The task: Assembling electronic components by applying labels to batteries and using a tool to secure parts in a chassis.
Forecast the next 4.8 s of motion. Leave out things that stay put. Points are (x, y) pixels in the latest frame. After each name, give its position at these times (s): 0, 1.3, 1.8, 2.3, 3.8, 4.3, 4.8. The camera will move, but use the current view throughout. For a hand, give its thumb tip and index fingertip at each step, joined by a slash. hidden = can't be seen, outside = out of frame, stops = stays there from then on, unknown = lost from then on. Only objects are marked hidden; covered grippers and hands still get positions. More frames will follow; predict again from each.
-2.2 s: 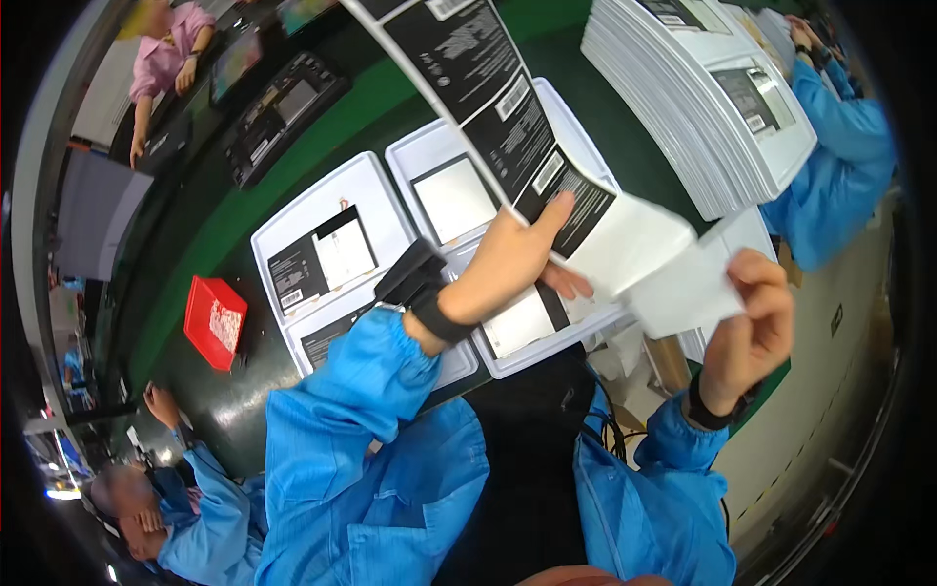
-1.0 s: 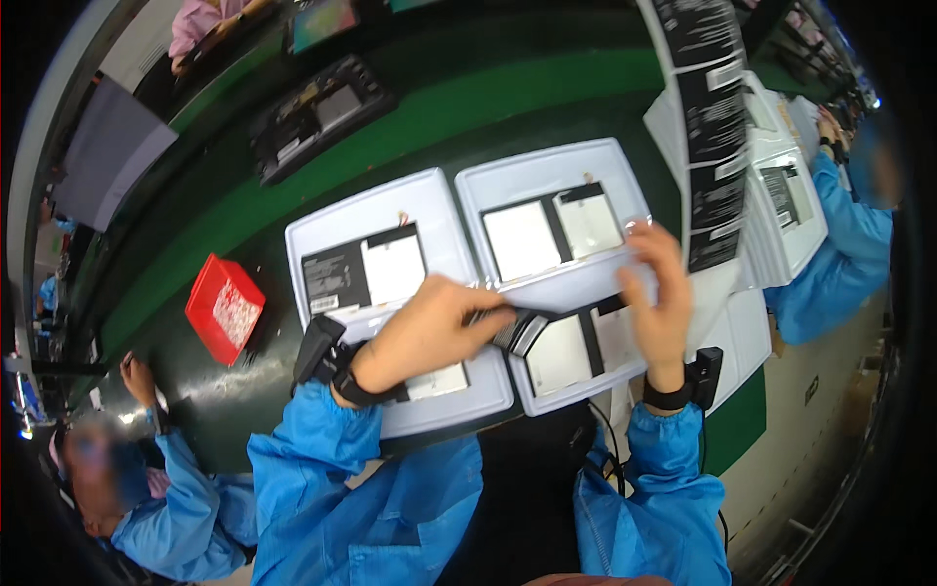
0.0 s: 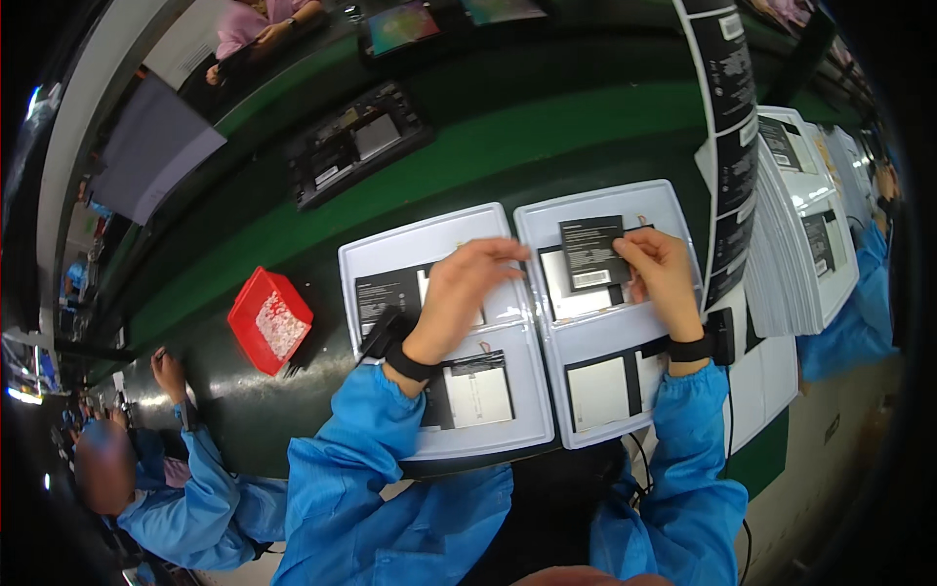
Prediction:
left hand: (511, 274)/(519, 255) (413, 230)/(516, 215) (412, 233)/(515, 218) (414, 232)/(518, 217) (424, 230)/(528, 223) (423, 232)/(526, 231) (421, 234)/(526, 232)

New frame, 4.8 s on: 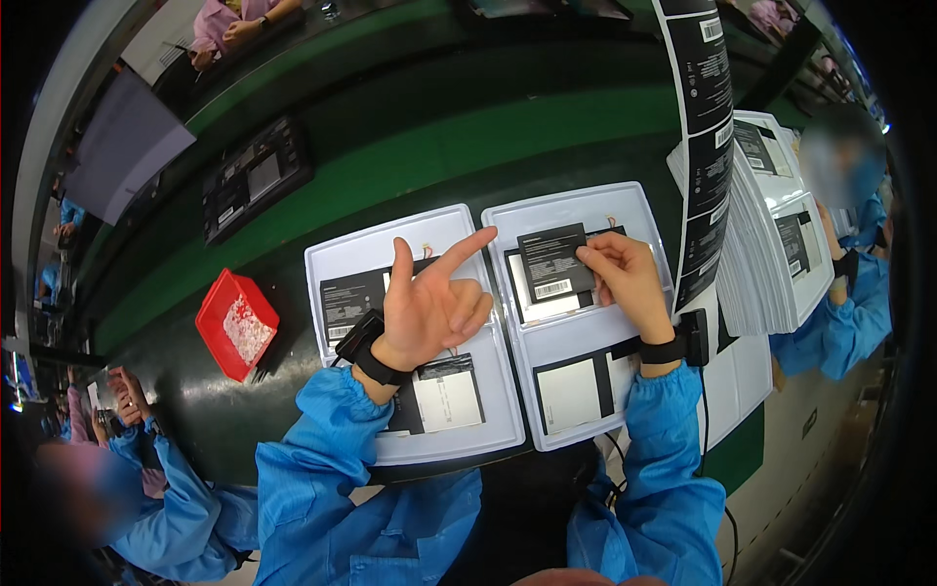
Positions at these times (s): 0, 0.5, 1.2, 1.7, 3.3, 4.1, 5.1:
black barcode battery label: (555, 262) (550, 263) (537, 256) (571, 258) (545, 248) (579, 249) (549, 273)
open black tablet chassis: (253, 179) (253, 179) (253, 179) (230, 181) (393, 402) (426, 395) (445, 404)
left hand: (385, 235)/(493, 232) (397, 239)/(472, 253) (195, 184)/(210, 174) (229, 198)/(200, 214) (313, 439)/(301, 404) (354, 442)/(334, 405) (478, 278)/(502, 250)
right hand: (583, 252)/(582, 253) (574, 257)/(572, 260) (561, 254)/(560, 252) (593, 253)/(594, 254) (573, 240)/(573, 240) (602, 243)/(602, 240) (577, 257)/(580, 261)

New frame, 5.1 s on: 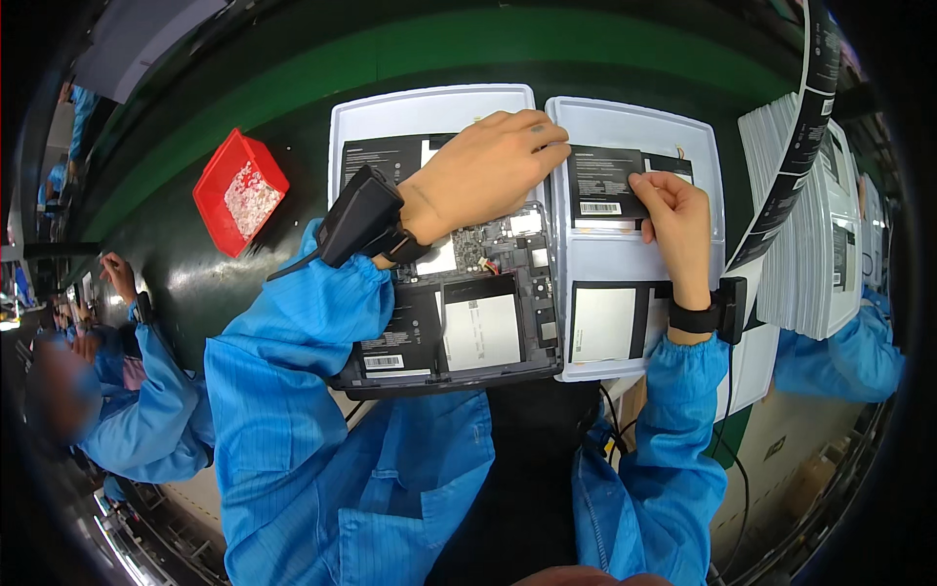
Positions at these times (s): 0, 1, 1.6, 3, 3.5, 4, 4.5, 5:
long strip of black labels: (805, 132) (805, 132) (786, 125) (778, 203) stops
black barcode battery label: (753, 246) (753, 246) (736, 276) (652, 305) (628, 331) (606, 318) stops
left hand: (528, 169)/(561, 145) (627, 277)/(635, 181) (738, 242)/(737, 251) (632, 295)/(636, 281) (564, 350)/(583, 314) (545, 360)/(563, 329) (556, 382)/(570, 331) (591, 409)/(621, 327)
right hand: (636, 176)/(635, 185) (677, 281)/(681, 264) (764, 258)/(771, 246) (697, 334)/(713, 308) (666, 332)/(660, 330) (636, 322)/(631, 322) (634, 322)/(631, 325) (669, 322)/(663, 320)

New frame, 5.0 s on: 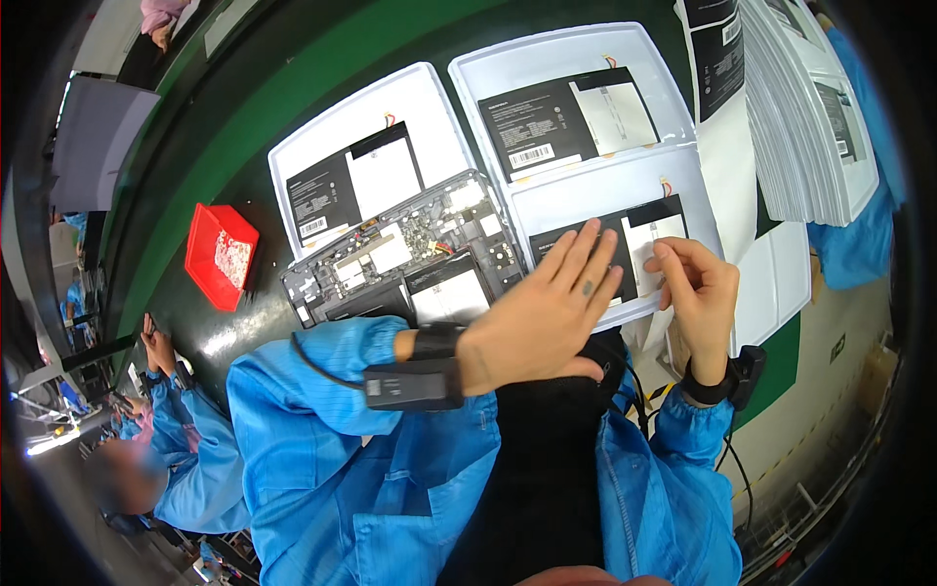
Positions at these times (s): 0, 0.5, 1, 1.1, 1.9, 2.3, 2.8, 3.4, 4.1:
open black tablet chassis: (410, 281) (410, 281) (403, 293) (420, 291) (416, 298) (406, 347) (191, 460) (199, 454) (218, 450)
left hand: (597, 367)/(606, 272) (399, 259)/(386, 218) (381, 259)/(346, 238) (391, 259)/(345, 246) (362, 277)/(347, 266) (345, 331)/(339, 307) (205, 411)/(217, 406) (222, 413)/(229, 414) (245, 414)/(258, 411)
right hand: (661, 250)/(656, 250) (618, 293)/(621, 282) (538, 316)/(541, 289) (537, 319)/(540, 296) (736, 189)/(747, 173) (714, 208)/(721, 187) (757, 210)/(762, 179) (554, 289)/(548, 268) (333, 295)/(312, 281)

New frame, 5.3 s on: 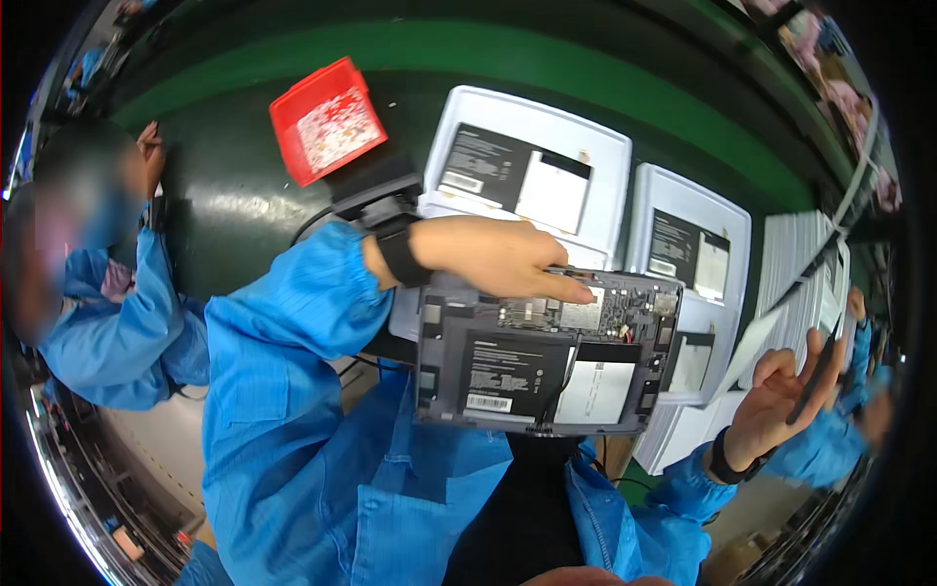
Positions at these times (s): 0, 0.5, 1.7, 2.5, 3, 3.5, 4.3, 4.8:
open black tablet chassis: (545, 352) (586, 342) (588, 356) (580, 346) (575, 343) stops
black tweezers: (814, 375) (690, 440) (645, 393) (652, 329) (637, 324) (637, 324) (652, 317) (655, 317)
left hand: (572, 301)/(534, 288) (604, 307)/(605, 274) (581, 286)/(580, 275) (573, 288)/(583, 277) (569, 297)/(582, 284) (569, 300)/(585, 283) (404, 192)/(401, 175) (582, 295)/(593, 280)
right hand: (806, 384)/(830, 332) (689, 452)/(686, 408) (626, 387)/(646, 368) (619, 320)/(635, 297) (607, 313)/(618, 295) (608, 313)/(615, 297) (626, 308)/(634, 293) (632, 310)/(636, 295)

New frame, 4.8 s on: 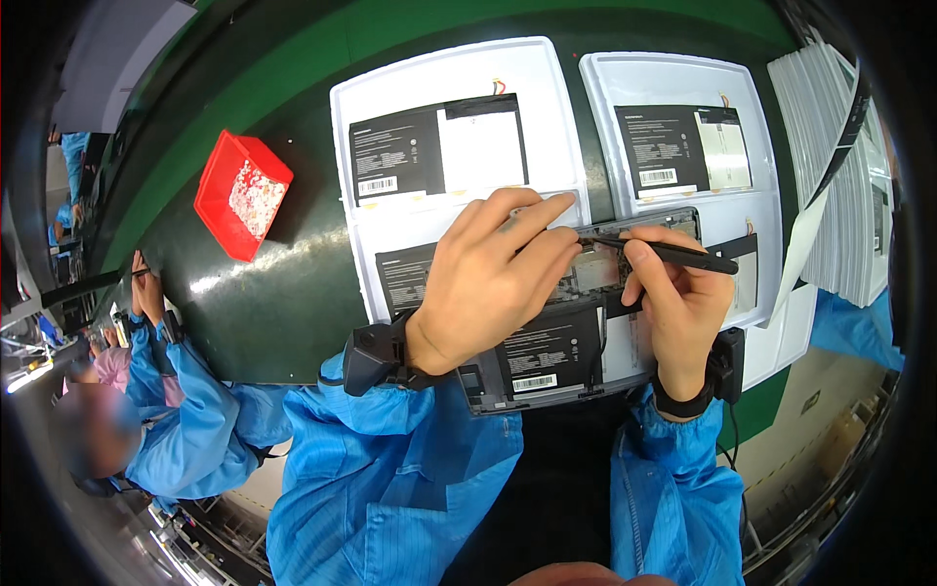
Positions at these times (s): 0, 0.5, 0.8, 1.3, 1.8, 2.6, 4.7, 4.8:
open black tablet chassis: (574, 314) (573, 315) (590, 306) (596, 326) (588, 321) (587, 317) (573, 312) (573, 313)
black tweezers: (665, 253) (660, 256) (678, 252) (615, 247) (610, 242) (610, 239) (666, 245) (666, 245)
left hand: (563, 255)/(566, 234) (557, 256)/(558, 241) (561, 253)/(569, 234) (548, 264)/(551, 246) (542, 257)/(546, 239) (542, 256)/(549, 236) (565, 268)/(571, 245) (565, 268)/(571, 245)
right hand: (631, 254)/(633, 232) (617, 255)/(623, 231) (621, 248)/(623, 230) (597, 248)/(597, 240) (591, 245)/(595, 233) (589, 243)/(593, 225) (628, 246)/(633, 227) (627, 247)/(632, 227)

